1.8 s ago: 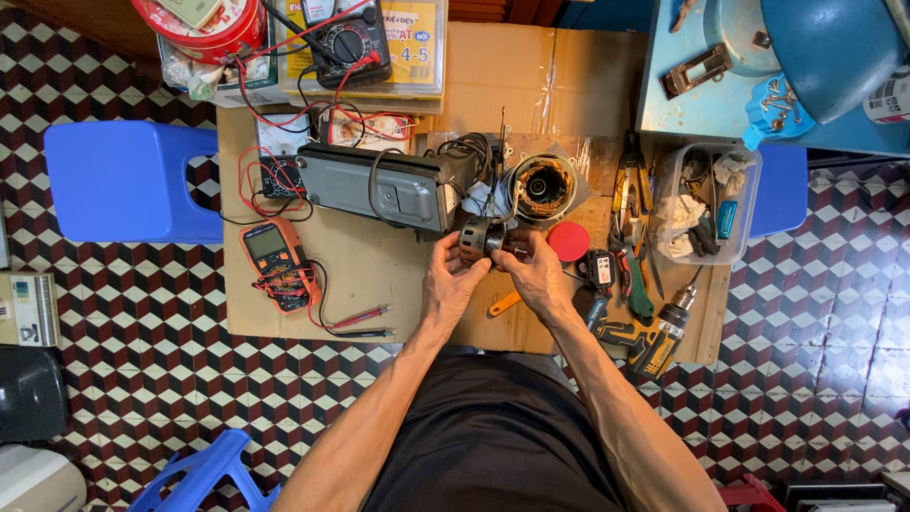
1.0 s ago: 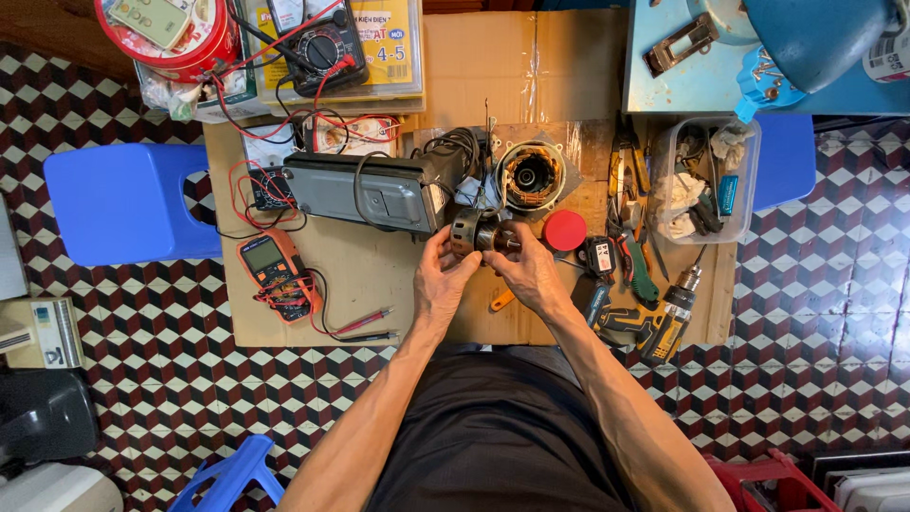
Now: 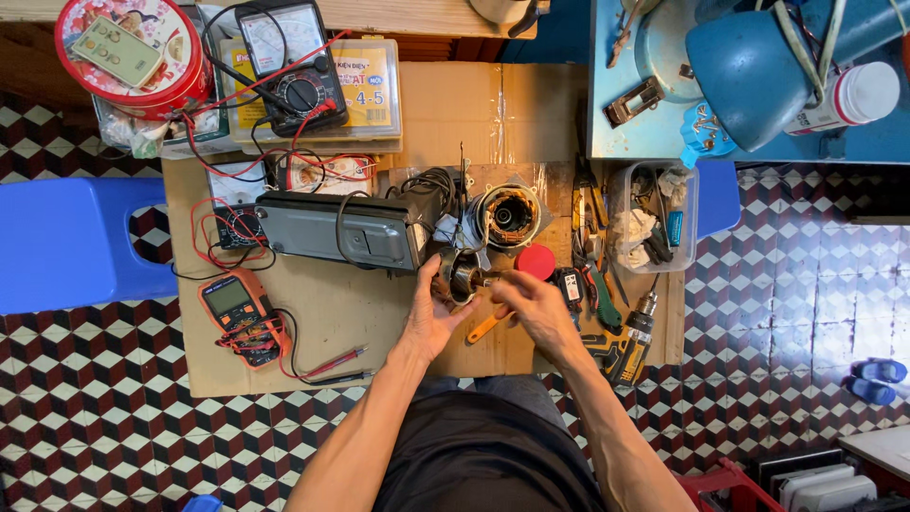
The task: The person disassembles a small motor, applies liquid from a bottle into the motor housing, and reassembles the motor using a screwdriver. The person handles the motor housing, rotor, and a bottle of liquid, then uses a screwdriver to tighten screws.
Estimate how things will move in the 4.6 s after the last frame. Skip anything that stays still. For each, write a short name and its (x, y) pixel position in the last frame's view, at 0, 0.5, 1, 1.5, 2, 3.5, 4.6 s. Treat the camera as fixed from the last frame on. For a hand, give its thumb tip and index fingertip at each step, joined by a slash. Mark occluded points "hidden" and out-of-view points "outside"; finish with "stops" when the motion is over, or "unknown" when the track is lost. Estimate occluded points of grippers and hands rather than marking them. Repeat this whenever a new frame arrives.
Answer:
slotted motor end cover with rotor and shaft: (458, 276) (450, 275) (443, 269) (443, 262) (446, 274) (460, 308) (487, 306)
metal motor housing with copper stator windings: (509, 215) (502, 215) (501, 215) (508, 218) (515, 298) (538, 335) (555, 321)
left hand: (433, 262)/(453, 263) (418, 258)/(447, 261) (408, 257)/(448, 253) (405, 254)/(448, 246) (407, 256)/(457, 251) (435, 277)/(475, 293) (467, 299)/(479, 285)
right hand: (502, 282)/(501, 274) (519, 186)/(517, 183) (507, 209)/(512, 193) (517, 214)/(534, 204) (523, 302)/(534, 281) (554, 328)/(538, 314) (571, 305)/(550, 304)

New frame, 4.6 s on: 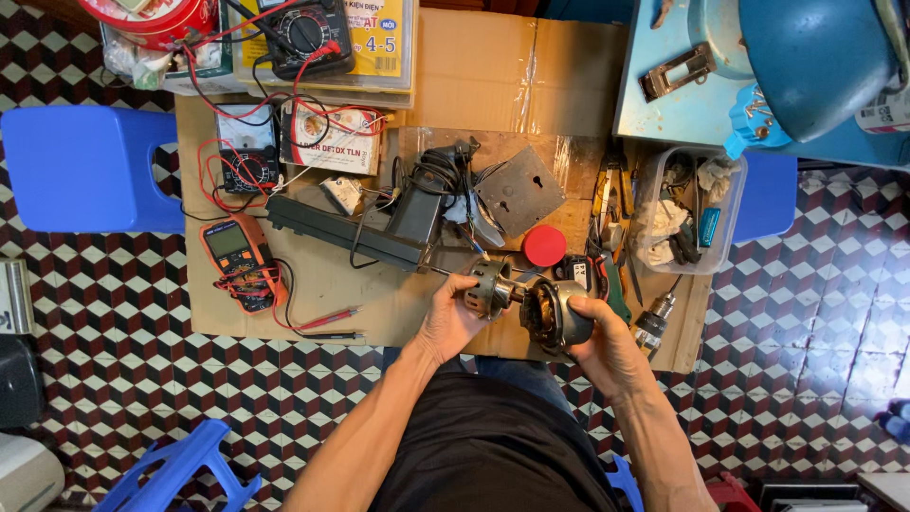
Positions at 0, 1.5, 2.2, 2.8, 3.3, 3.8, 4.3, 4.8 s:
metal motor housing with copper stator windings: (557, 314) (543, 297) (528, 289) (513, 294) (525, 294) (519, 291) (522, 288) (513, 289)
left hand: (468, 277)/(485, 264) (471, 268)/(501, 283) (466, 263)/(498, 275) (450, 265)/(484, 271) (466, 269)/(482, 259) (456, 257)/(481, 257) (461, 267)/(492, 274) (454, 263)/(486, 267)
right hand: (579, 299)/(558, 295) (543, 306)/(555, 265) (521, 306)/(545, 257) (505, 333)/(527, 264) (518, 329)/(537, 269) (512, 330)/(529, 264) (514, 325)/(535, 262) (507, 331)/(529, 261)

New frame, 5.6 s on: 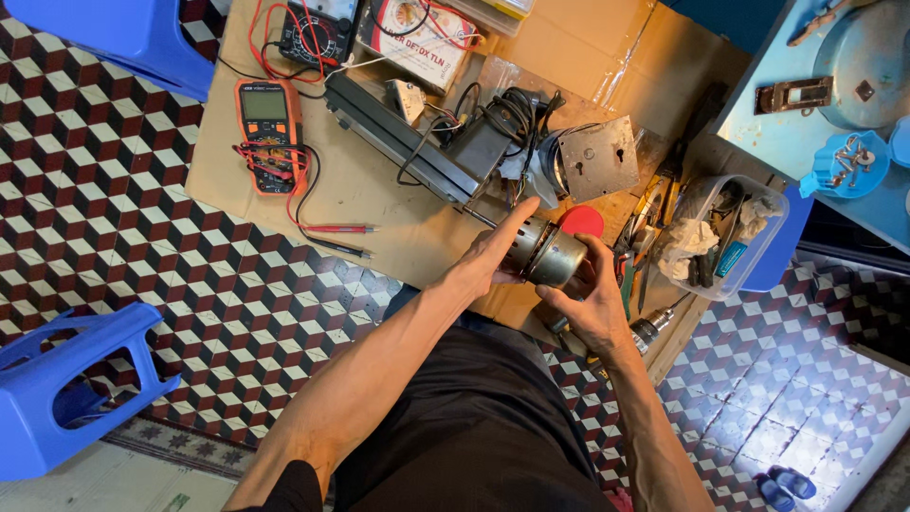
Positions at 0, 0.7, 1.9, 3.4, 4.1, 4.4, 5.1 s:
slotted motor end cover with rotor and shaft: (525, 246) (509, 248) (508, 268) (516, 266) hidden hidden hidden
metal motor housing with copper stator windings: (556, 259) (542, 275) (537, 284) (545, 279) (523, 273) stops
left hand: (531, 203)/(536, 232) (506, 216)/(524, 231) (508, 238)/(519, 248) (518, 238)/(532, 244) (499, 233)/(532, 251) (501, 236)/(532, 256) (503, 237)/(538, 258)
right hand: (541, 293)/(577, 235) (524, 310)/(571, 258) (516, 314)/(567, 269) (521, 301)/(579, 263) (499, 294)/(562, 252) (498, 296)/(564, 256) (506, 299)/(566, 255)

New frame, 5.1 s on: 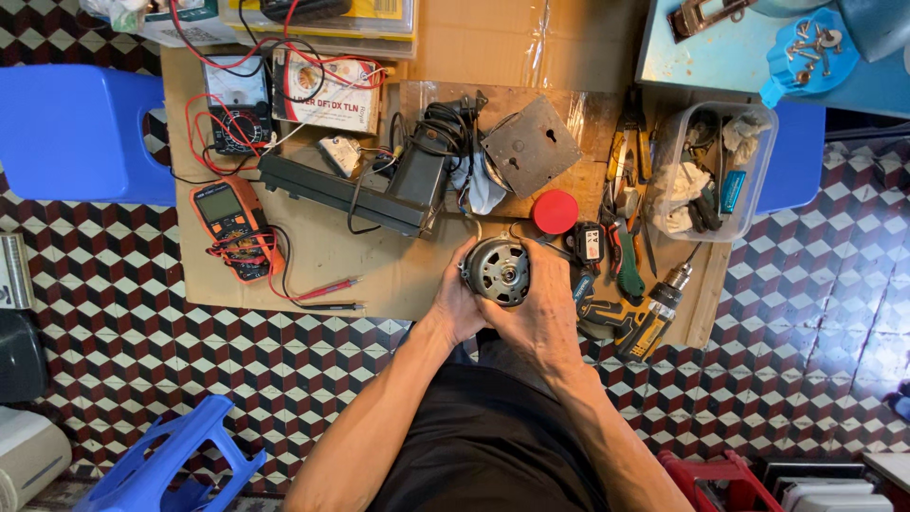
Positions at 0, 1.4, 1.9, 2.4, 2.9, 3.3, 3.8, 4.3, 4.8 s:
slotted motor end cover with rotor and shaft: hidden hidden hidden (482, 265) (482, 254) (499, 247) (516, 243) (524, 242) (528, 239)
metal motor housing with copper stator windings: (499, 270) (505, 270) (512, 271) (517, 266) (524, 257) (547, 248) (563, 251) (561, 250) (569, 247)
left hand: (470, 237)/(513, 246) (495, 245)/(516, 243) (489, 263)/(511, 259) (479, 247)/(497, 243) (467, 237)/(488, 223) (465, 228)/(482, 234) (466, 220)/(484, 229) (490, 225)/(497, 239) (481, 217)/(494, 220)
right hand: (486, 300)/(527, 237) (486, 300)/(538, 240) (489, 295)/(543, 244) (497, 298)/(552, 230) (502, 285)/(559, 228) (530, 270)/(567, 235) (556, 260)/(560, 235) (580, 223)/(560, 227) (583, 217)/(567, 225)

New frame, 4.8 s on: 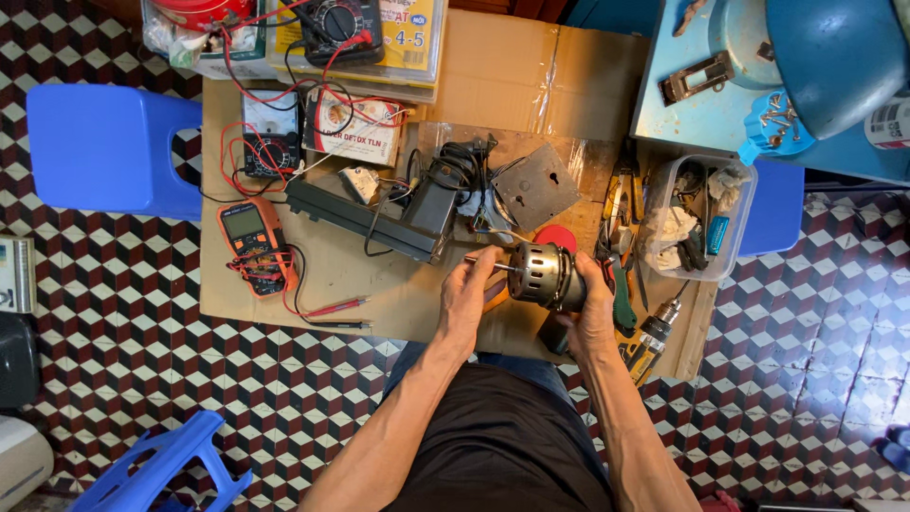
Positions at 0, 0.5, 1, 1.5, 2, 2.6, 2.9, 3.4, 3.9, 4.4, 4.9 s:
slotted motor end cover with rotor and shaft: (532, 273) (513, 275) (505, 275) (481, 267) (481, 270) (481, 273) (481, 274) hidden hidden hidden (481, 275)
metal motor housing with copper stator windings: (569, 282) (560, 285) (542, 279) (514, 270) (496, 276) (508, 280) (522, 288) (510, 285) (519, 284) stops
left hand: (489, 250)/(500, 253) (487, 250)/(507, 257) (505, 262)/(507, 257) (476, 245)/(509, 248) (465, 242)/(505, 247) (466, 242)/(508, 252) (476, 265)/(511, 262) (515, 265)/(533, 265) (496, 269)/(519, 266) (489, 264)/(507, 261) (485, 258)/(503, 259)
right hand: (583, 255)/(567, 261) (562, 255)/(552, 264) (541, 258)/(550, 255) (491, 294)/(545, 244) (468, 309)/(527, 247) (484, 305)/(540, 255) (499, 314)/(552, 263) (487, 306)/(542, 259) (497, 316)/(553, 262) stops

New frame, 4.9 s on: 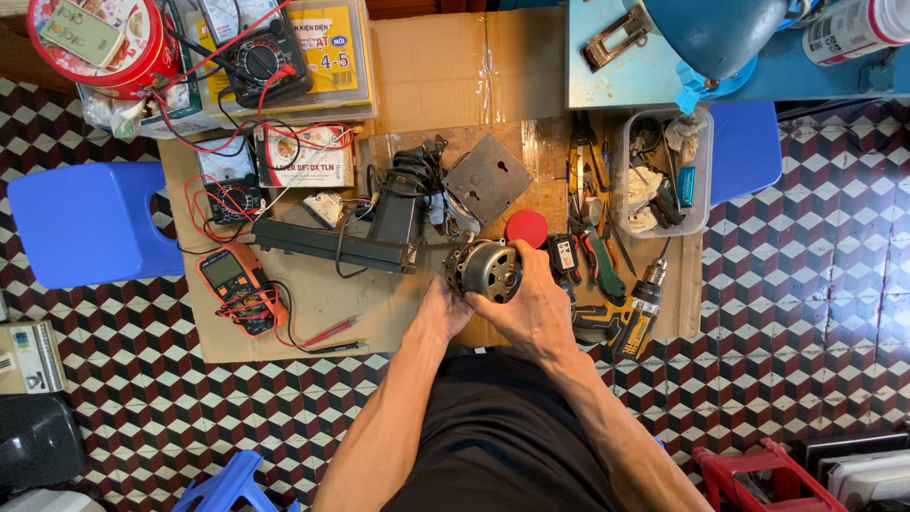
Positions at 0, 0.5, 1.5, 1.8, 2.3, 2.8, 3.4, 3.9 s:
slotted motor end cover with rotor and shaft: (458, 269) (459, 266) (459, 273) (465, 269) (468, 269) (458, 254) (465, 227) (467, 233)
metal motor housing with copper stator windings: (491, 270) (492, 267) (496, 274) (507, 269) (527, 261) (507, 232) (493, 163) (492, 170)
left hand: (458, 251)/(476, 249) (458, 249)/(479, 242) (443, 241)/(476, 243) (443, 234)/(477, 234) (446, 224)/(478, 232) (433, 221)/(466, 219) (430, 197)/(463, 192) (427, 203)/(467, 200)
right hand: (471, 301)/(518, 243) (472, 296)/(522, 238) (483, 305)/(525, 240) (485, 299)/(529, 235) (503, 282)/(530, 219) (522, 267)/(468, 212) (524, 176)/(463, 195) (525, 174)/(464, 198)

